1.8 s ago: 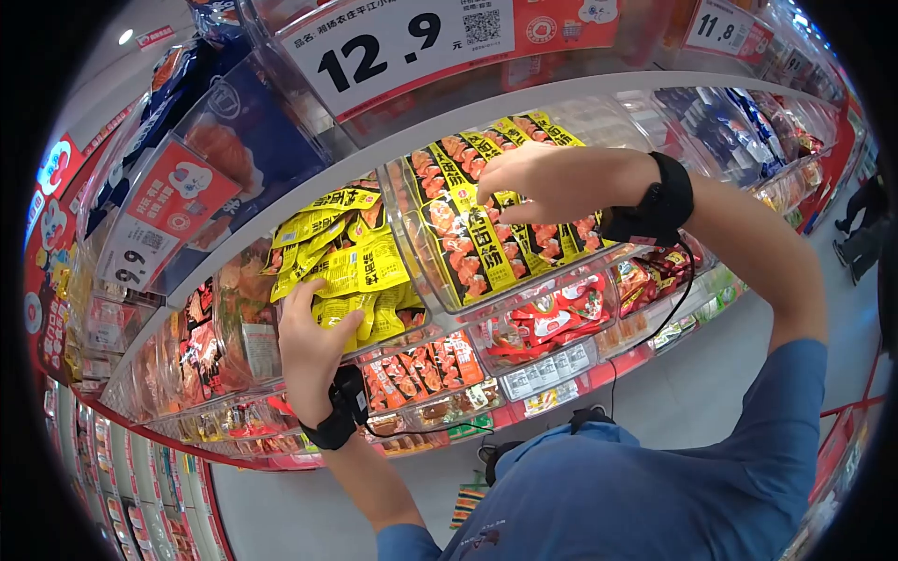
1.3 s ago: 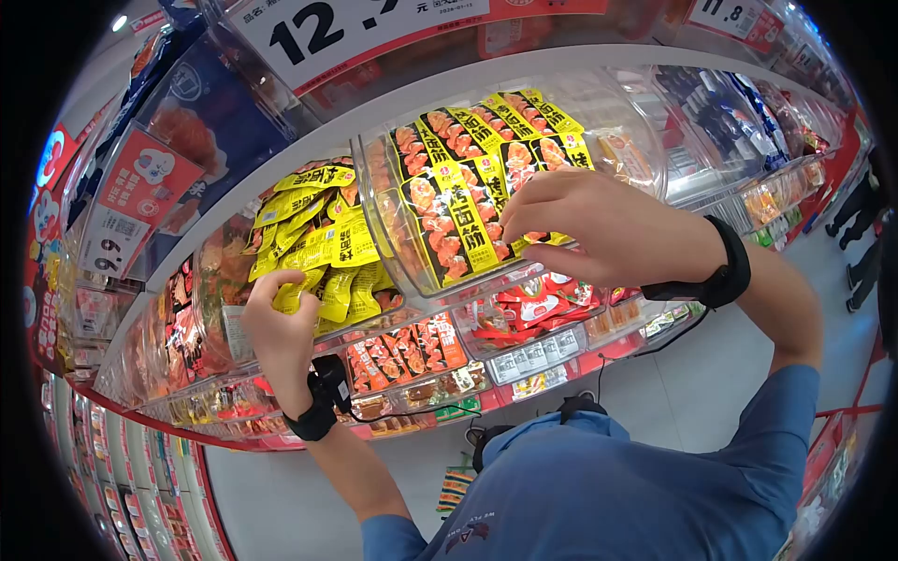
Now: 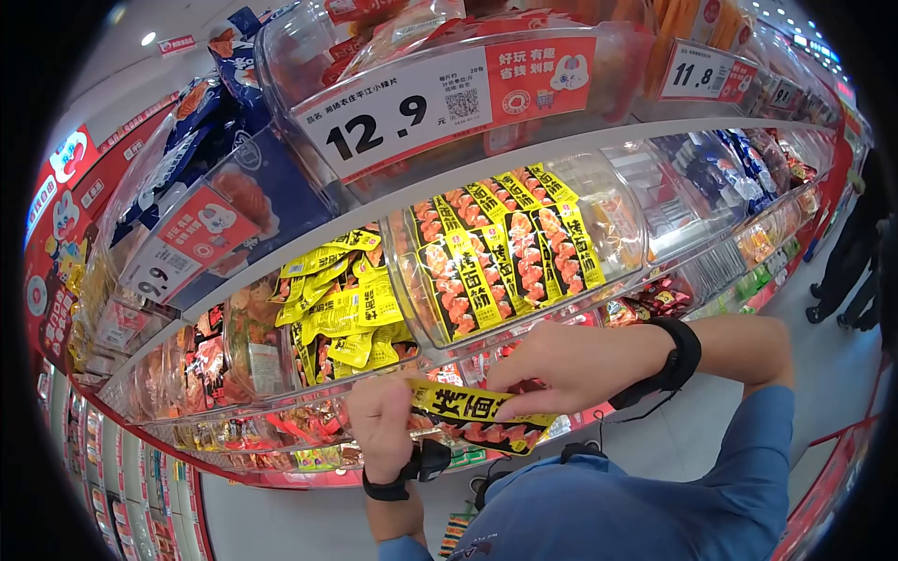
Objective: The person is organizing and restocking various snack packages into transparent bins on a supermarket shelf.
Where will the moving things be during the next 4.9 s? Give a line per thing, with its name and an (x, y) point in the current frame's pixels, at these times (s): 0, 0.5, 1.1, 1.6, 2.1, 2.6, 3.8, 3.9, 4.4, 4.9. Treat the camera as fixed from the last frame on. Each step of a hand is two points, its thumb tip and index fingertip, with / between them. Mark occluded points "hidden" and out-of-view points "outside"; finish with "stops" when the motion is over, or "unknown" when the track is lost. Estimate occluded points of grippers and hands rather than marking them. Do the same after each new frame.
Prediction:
yellow grilled gluten snack packet: (477, 414) (496, 247) (497, 264) (489, 268) stops
yellow grilled gluten snack packet: hidden hidden (346, 298) (322, 391) (494, 257) (532, 253) stops
yellow grilled gluten snack packet: hidden hidden hidden (338, 338) (338, 338) (356, 331) (398, 349) (444, 351) (588, 226) (585, 258)
left hand: (395, 379)/(421, 379) (374, 332)/(369, 291) (349, 312)/(348, 293) (267, 404)/(253, 390) (374, 341)/(354, 306) (389, 345)/(352, 307) (337, 370)/(350, 333) (388, 368)/(395, 339) (371, 337)/(353, 315) (369, 336)/(327, 319)
right hand: (507, 413)/(501, 401) (521, 263)/(528, 268) (527, 276)/(525, 254) (503, 310)/(490, 276) (541, 276)/(543, 266) (554, 257)/(571, 258) (530, 362)/(505, 323) (525, 376)/(513, 352) (623, 206)/(618, 197) (576, 229)/(567, 216)

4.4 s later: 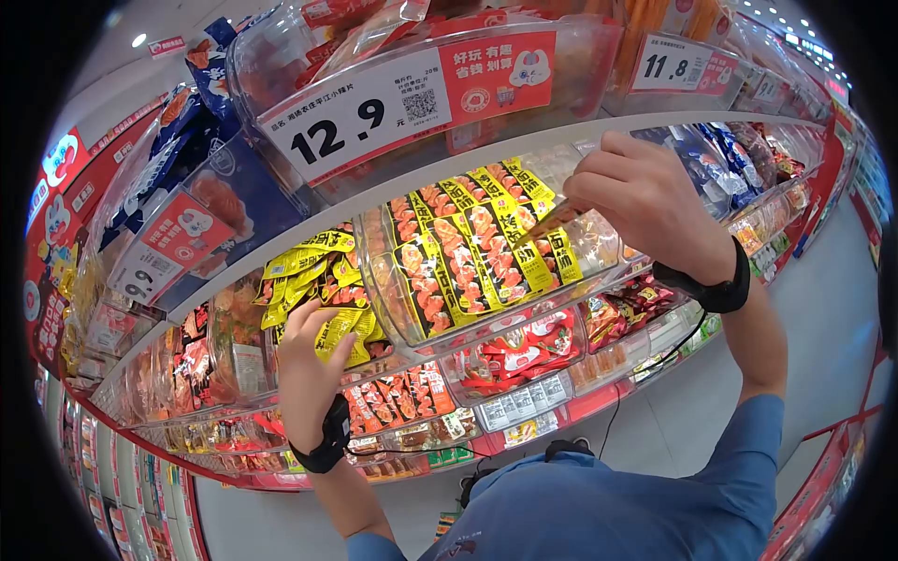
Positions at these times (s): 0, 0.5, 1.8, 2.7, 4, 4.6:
yellow grilled gluten snack packet: (551, 222) (553, 255) (534, 248) stops
yellow grilled gluten snack packet: hidden (335, 330) (379, 364) (450, 218) hidden hidden
yellow grilled gluten snack packet: hidden hidden hidden (335, 327) (307, 314) (405, 353)
left hand: (347, 336)/(329, 314) (347, 335)/(307, 319) (311, 407)/(303, 388) (360, 341)/(321, 307) (267, 341)/(277, 333) (327, 332)/(312, 319)
right hand: (592, 202)/(585, 193) (545, 225)/(535, 213) (462, 366)/(436, 300) (471, 212)/(474, 219) (367, 287)/(368, 276) (466, 309)/(484, 316)

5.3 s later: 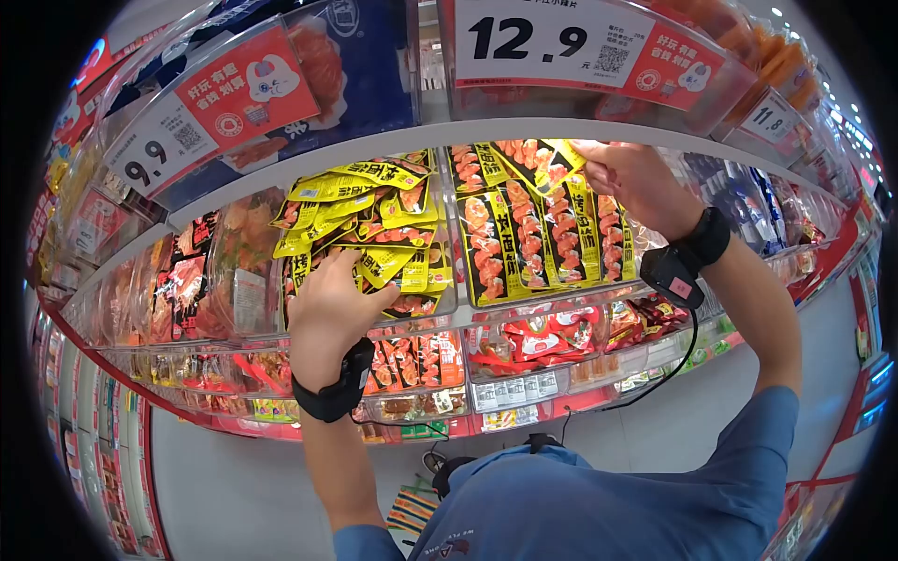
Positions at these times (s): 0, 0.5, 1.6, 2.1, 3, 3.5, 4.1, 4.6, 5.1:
yellow grilled gluten snack packet: (537, 163) (514, 159) stops
yellow grilled gluten snack packet: hidden (359, 269) (522, 311) (523, 289) (571, 159) (552, 161) stops
left hand: (392, 292)/(351, 257) (382, 304)/(344, 268) (451, 290)/(446, 289) (496, 338)/(483, 290) (370, 284)/(358, 242) (385, 296)/(358, 254) (387, 297)/(361, 259) (380, 280)/(356, 258) (373, 259)/(383, 162)
right hand: (574, 143)/(602, 169) (536, 170)/(536, 177) (616, 302)/(566, 272) (582, 261)/(564, 264) (580, 147)/(571, 121) (566, 154)/(566, 154) (559, 162)/(560, 159) (576, 206)/(564, 158) (604, 261)/(602, 224)

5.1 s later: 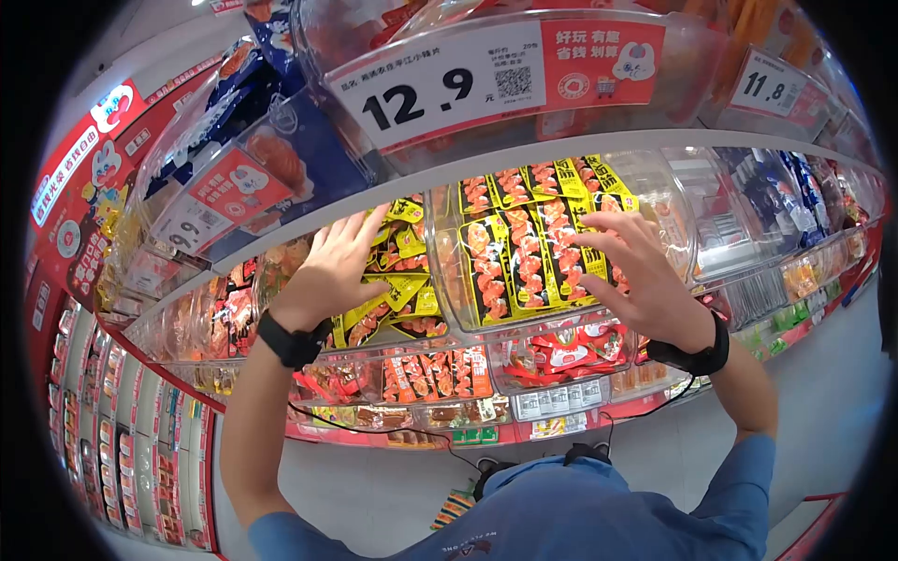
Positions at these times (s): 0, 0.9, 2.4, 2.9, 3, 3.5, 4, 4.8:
yellow grilled gluten snack packet: hidden hidden (478, 301) (527, 254) (555, 247) (618, 255) (639, 262) (595, 182)
yellow grilled gluten snack packet: hidden hidden (406, 360) (399, 322) (400, 314) (399, 294) (404, 297) (413, 298)
left hand: (383, 289)/(382, 203) (389, 240)/(386, 192) (376, 322)/(379, 289) (394, 319)/(374, 268) (396, 319)/(375, 265) (386, 305)/(383, 263) (384, 312)/(384, 264) (368, 319)/(383, 266)
right hand: (590, 280)/(583, 243) (602, 269)/(608, 256) (521, 331)/(482, 287) (575, 272)/(561, 244) (601, 270)/(587, 240) (669, 294)/(653, 252) (693, 285)/(682, 249) (633, 223)/(633, 212)

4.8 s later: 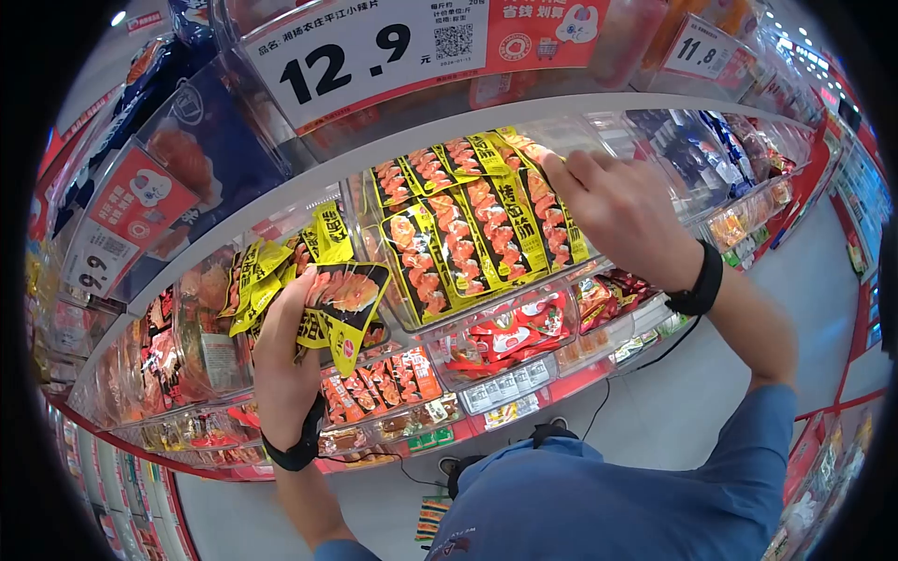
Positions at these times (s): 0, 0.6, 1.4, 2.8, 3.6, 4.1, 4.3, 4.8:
yellow grilled gluten snack packet: (530, 151) (501, 148) (487, 154) stops
yellow grilled gluten snack packet: (344, 306) (343, 304) (295, 316) (459, 237) (426, 256) (421, 260) (413, 266) (413, 266)
yellow grilled gluten snack packet: hidden hidden (268, 283) (299, 293) (297, 288) (297, 286) (299, 290) (304, 282)
yellow grilled gluten snack packet: hidden hidden (179, 318) (198, 312) (200, 302) (202, 300) (201, 301) (195, 314)
yellow grilled gluten snack packet: hidden hidden (231, 342) (263, 340) stops
left hand: (300, 338)/(307, 275) (308, 340)/(308, 276) (268, 342)/(243, 311) (285, 345)/(256, 305) stops
right hand: (572, 190)/(572, 178) (531, 172)/(532, 169) (337, 296)/(332, 250) (493, 180)/(485, 169) (420, 197)/(392, 195) (415, 185)/(394, 185) (385, 220)/(368, 208) (362, 259)/(358, 246)

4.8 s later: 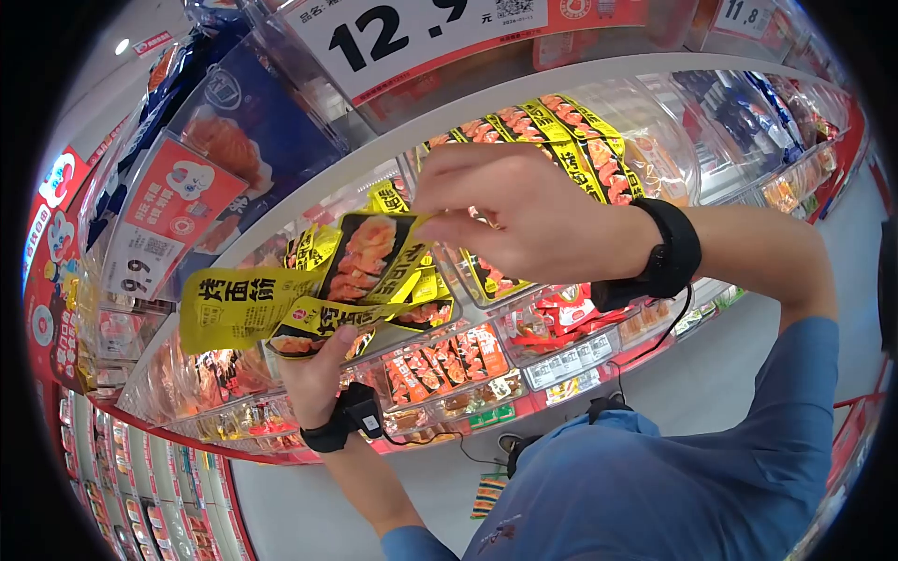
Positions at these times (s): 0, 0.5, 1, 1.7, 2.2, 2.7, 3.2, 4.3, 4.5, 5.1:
yellow grilled gluten snack packet: (368, 262) (572, 184) (537, 210) stops
yellow grilled gluten snack packet: (250, 306) (264, 284) (268, 286) (307, 325) (579, 174) (611, 164) (615, 212) (597, 189) (593, 186) (590, 203)
yellow grilled gluten snack packet: (320, 327) (321, 320) (324, 325) (333, 346) (343, 332) stops
left hand: (349, 325)/(315, 294) (347, 316)/(334, 284) (344, 318)/(334, 281) (384, 352)/(366, 315) (388, 342)/(385, 293) stops
right hand: (433, 233)/(426, 220) (596, 124)/(576, 116) (519, 140)/(508, 127) (349, 324)/(316, 293) (663, 80)/(613, 115) (655, 130)/(626, 120) (592, 173)/(592, 165) (577, 132)/(564, 132) (565, 128)/(566, 125) (535, 145)/(526, 138)

